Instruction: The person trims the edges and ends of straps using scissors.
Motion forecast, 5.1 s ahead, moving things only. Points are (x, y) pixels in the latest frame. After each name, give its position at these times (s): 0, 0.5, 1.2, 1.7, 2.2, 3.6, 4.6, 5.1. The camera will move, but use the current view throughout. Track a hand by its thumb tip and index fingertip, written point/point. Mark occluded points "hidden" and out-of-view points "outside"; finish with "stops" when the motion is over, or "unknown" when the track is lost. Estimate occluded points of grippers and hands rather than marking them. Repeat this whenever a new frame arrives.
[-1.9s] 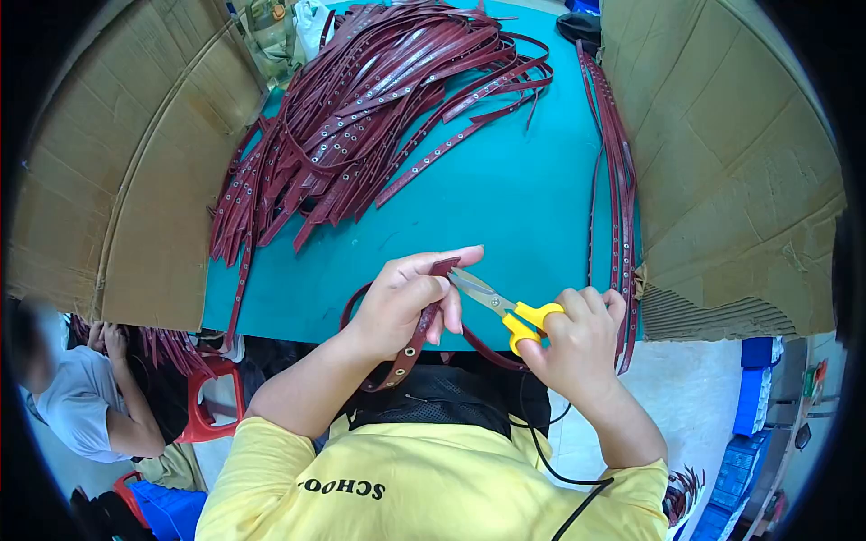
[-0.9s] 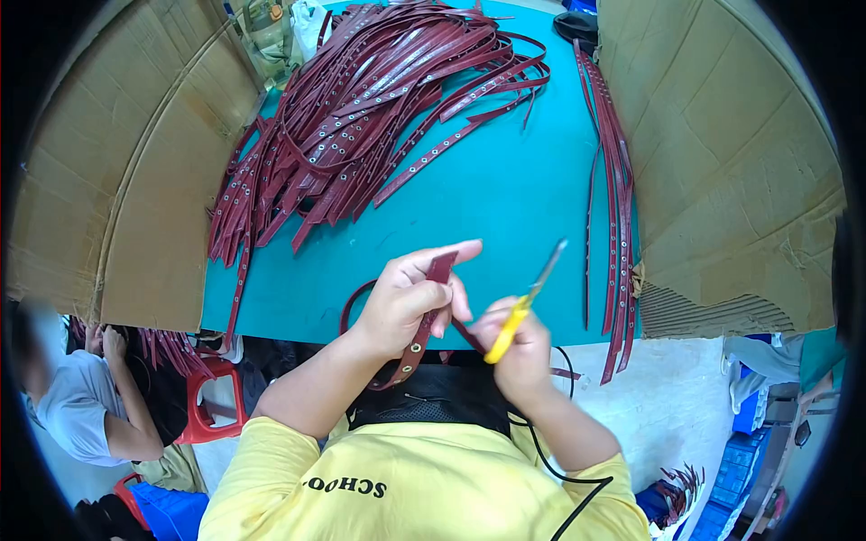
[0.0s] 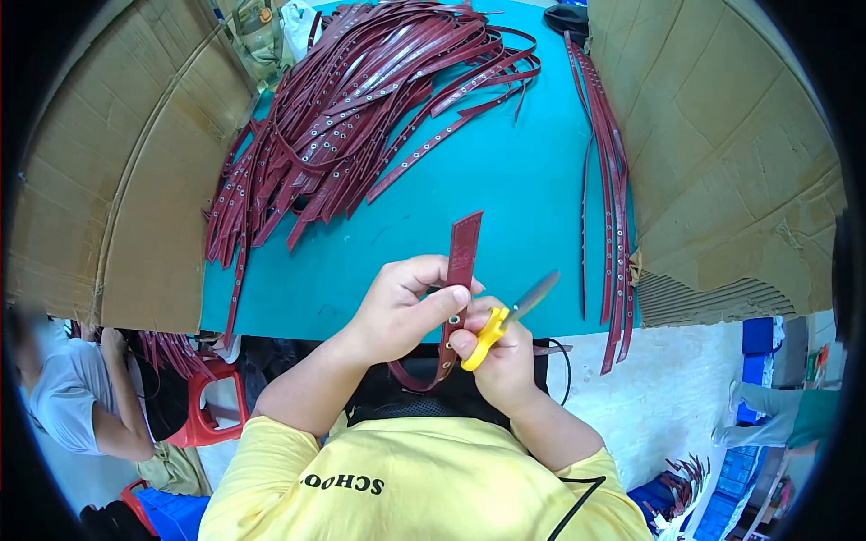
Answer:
yellow-handled scissors: (503, 319) (515, 290) (517, 293) (522, 296) (517, 295) (561, 279) (563, 250) (555, 252)
maroon strap with eyelets: (447, 352) (440, 268) (437, 270) (434, 268) (435, 270) (408, 318) (448, 294) (459, 299)
left hand: (460, 295)/(473, 291) (443, 281)/(461, 260) (435, 286)/(457, 262) (430, 283)/(455, 263) (432, 285)/(455, 266) (421, 272)/(458, 265) (460, 310)/(466, 274) (474, 318)/(482, 284)
right hand: (449, 336)/(460, 333) (533, 324)/(556, 314) (536, 325)/(559, 318) (534, 320)/(554, 315) (535, 320)/(555, 316) (548, 312)/(560, 314) (508, 282)/(502, 277) (494, 287)/(498, 292)

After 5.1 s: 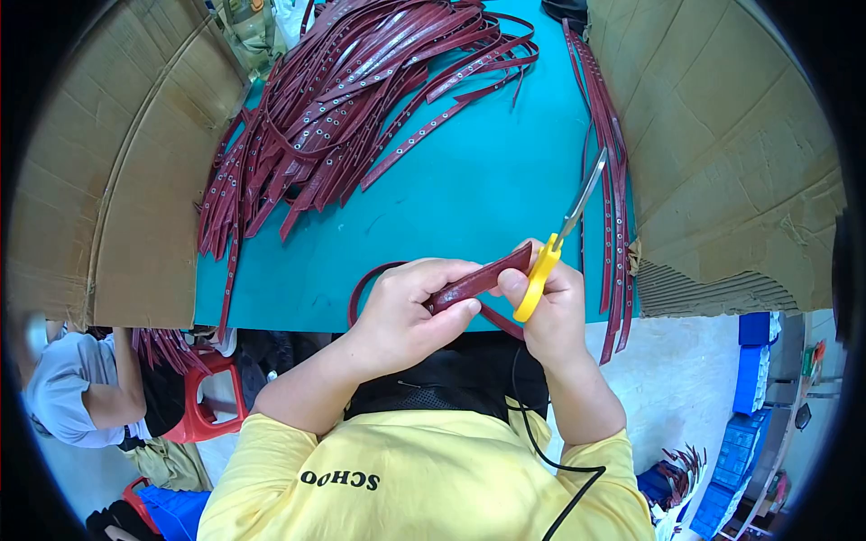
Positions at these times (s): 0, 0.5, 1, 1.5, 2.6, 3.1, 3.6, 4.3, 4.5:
yellow-handled scissors: (558, 241) (505, 277) (507, 277) (512, 279) (567, 198) (691, 223) (696, 237) (477, 270) (575, 254)
maroon strap with eyelets: (457, 289) (422, 268) (422, 268) (424, 269) (443, 275) (365, 268) (343, 262) (421, 284) (436, 261)
left hand: (474, 309)/(482, 273) (443, 281)/(444, 233) (443, 281)/(446, 236) (444, 278)/(446, 235) (464, 295)/(468, 256) (345, 277)/(336, 255) (305, 270)/(302, 244) (408, 272)/(417, 252) (349, 229)/(346, 211)
right hand: (494, 277)/(498, 282) (509, 307)/(534, 303) (514, 304)/(537, 299) (523, 303)/(543, 300) (517, 221)/(517, 226) (642, 215)/(638, 221) (662, 223)/(660, 229) (461, 305)/(466, 280) (525, 293)/(537, 277)

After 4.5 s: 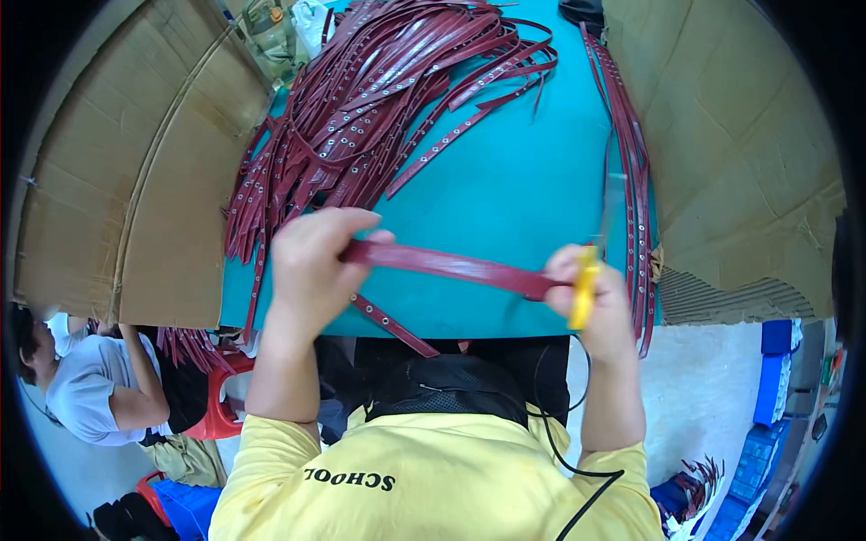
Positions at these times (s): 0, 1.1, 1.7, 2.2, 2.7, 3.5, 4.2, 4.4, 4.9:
yellow-handled scissors: (593, 261) (672, 272) (521, 252) (560, 264) (592, 269) (637, 149) (606, 225) (607, 214) (627, 217)
maroon strap with eyelets: (457, 268) (431, 240) (411, 286) (425, 291) (551, 296) (606, 194) (638, 153) (644, 153) (633, 174)
left hand: (373, 237)/(370, 219) (273, 205)/(259, 192) (382, 235)/(391, 212) (357, 228)/(353, 194) (324, 214)/(305, 182) (228, 270)/(236, 270) (592, 307)/(603, 293) (608, 319)/(624, 285) (551, 313)/(560, 295)
right hand: (543, 299)/(556, 284) (669, 289)/(676, 283) (478, 291)/(482, 284) (514, 297)/(521, 291) (577, 279)/(589, 272) (643, 169)/(648, 164) (613, 248)/(620, 244) (612, 238)/(620, 229) (635, 241)/(644, 229)

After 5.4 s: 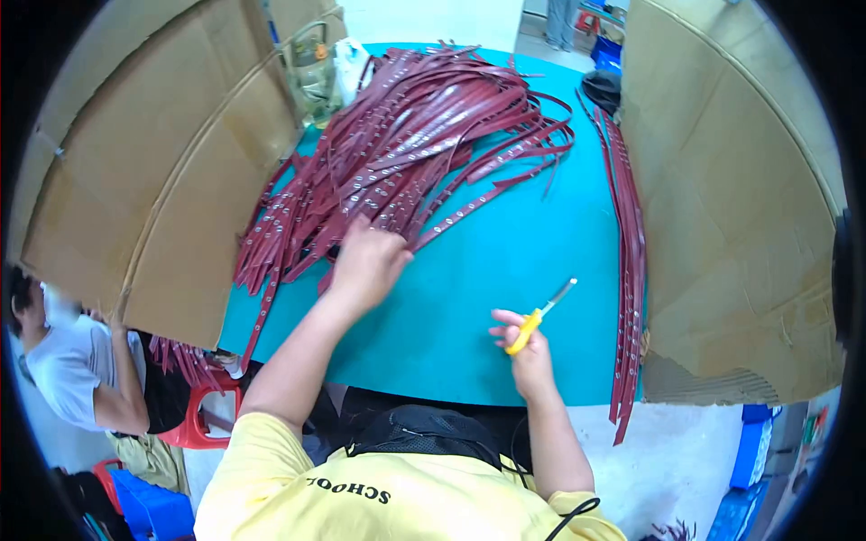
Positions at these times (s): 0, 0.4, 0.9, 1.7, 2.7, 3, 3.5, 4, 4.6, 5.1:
yellow-handled scissors: (536, 316) (542, 311) (614, 224) (561, 325) (594, 340) (592, 345) (512, 376) (500, 380) (510, 381) (520, 384)
maroon strap with eyelets: (399, 203) (531, 271) (571, 238) (539, 268) (564, 259) (560, 258) (575, 283) (570, 283) stops
left hand: (405, 262)/(399, 251) (475, 349)/(491, 348) (430, 393)/(452, 389) (462, 405)/(501, 348) (440, 338)/(484, 377) (448, 345)/(477, 359) (439, 345)/(464, 343) (451, 356)/(472, 356) (462, 365)/(476, 359) (460, 367)/(475, 363)
right hand: (506, 326)/(497, 316) (504, 318)/(505, 310) (583, 224)/(583, 230) (515, 339)/(511, 333) (545, 349)/(547, 328) (543, 352)/(539, 338) (506, 401)/(533, 398) (497, 394)/(521, 399) (517, 398)/(535, 396) (526, 402)/(544, 397)

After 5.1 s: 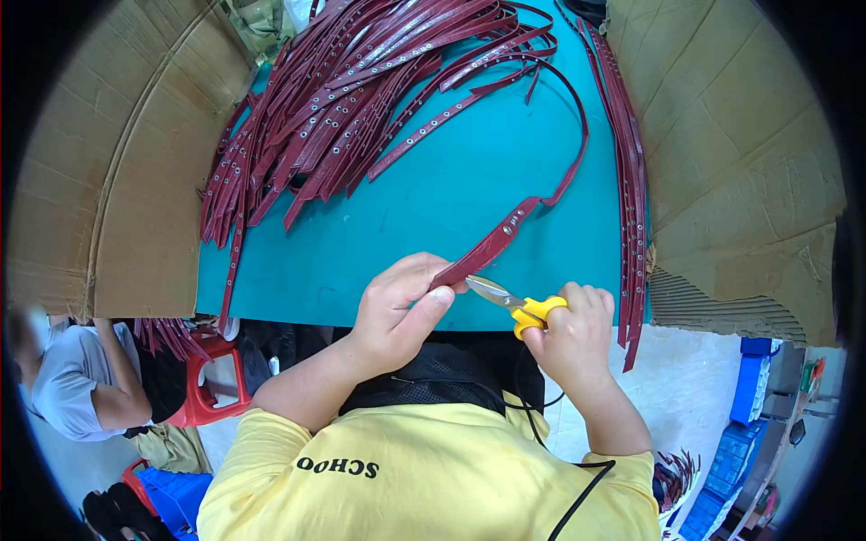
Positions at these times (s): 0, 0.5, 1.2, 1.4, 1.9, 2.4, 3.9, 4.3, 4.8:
yellow-handled scissors: (520, 307) (506, 343) (487, 373) (479, 376) (451, 315) (438, 315) hidden (472, 297) (483, 302)
maroon strap with eyelets: (566, 184) (575, 195) (575, 199) (572, 200) stops
left hand: (443, 290)/(462, 284) (395, 269)/(405, 260) (390, 269)/(387, 246) (382, 296)/(381, 264) (376, 288)/(380, 269) (384, 291)/(387, 282) (388, 281)/(390, 277) (346, 254)/(343, 246) (410, 286)/(408, 278)
right hand: (528, 327)/(549, 321) (522, 360)/(532, 348) (496, 401)/(507, 384) (495, 395)/(503, 375) (466, 346)/(482, 328) (457, 345)/(472, 329) unknown

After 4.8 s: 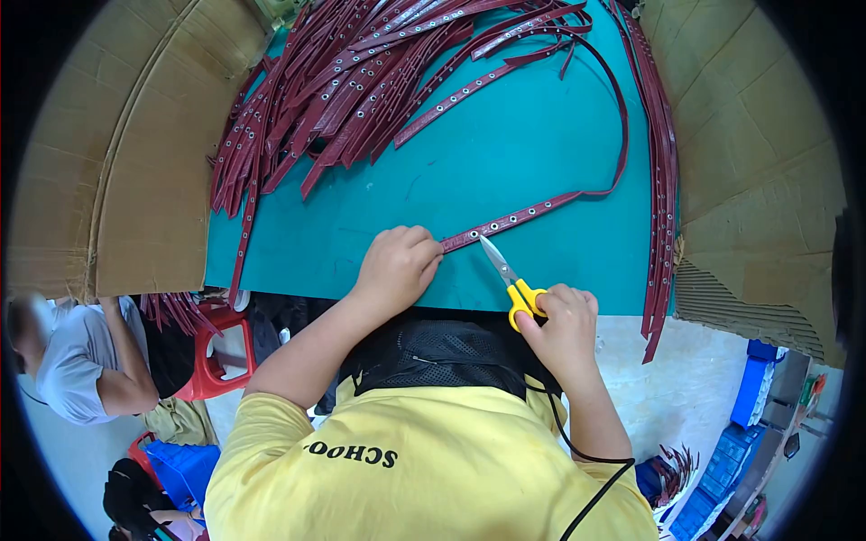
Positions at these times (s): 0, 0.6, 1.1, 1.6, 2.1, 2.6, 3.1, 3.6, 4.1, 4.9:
yellow-handled scissors: (514, 283) (499, 284) (502, 283) (507, 284) (500, 287) (475, 284) (474, 288) (478, 291) (488, 287) (505, 285)
left hand: (438, 261)/(436, 253) (432, 260)/(439, 248) (437, 263)/(439, 250) (431, 263)/(436, 245) (430, 251)/(429, 248) (429, 250)/(429, 246) (428, 253)/(427, 247) (429, 258)/(431, 251) (382, 223)/(375, 219) (435, 247)/(447, 226)
right hand: (523, 316)/(538, 308) (510, 322)/(529, 307) (516, 322)/(532, 311) (520, 323)/(537, 313) (513, 325)/(531, 314) (492, 323)/(510, 309) (493, 325)/(512, 315) (498, 319)/(514, 309) (507, 320)/(521, 311) (517, 326)/(536, 315)

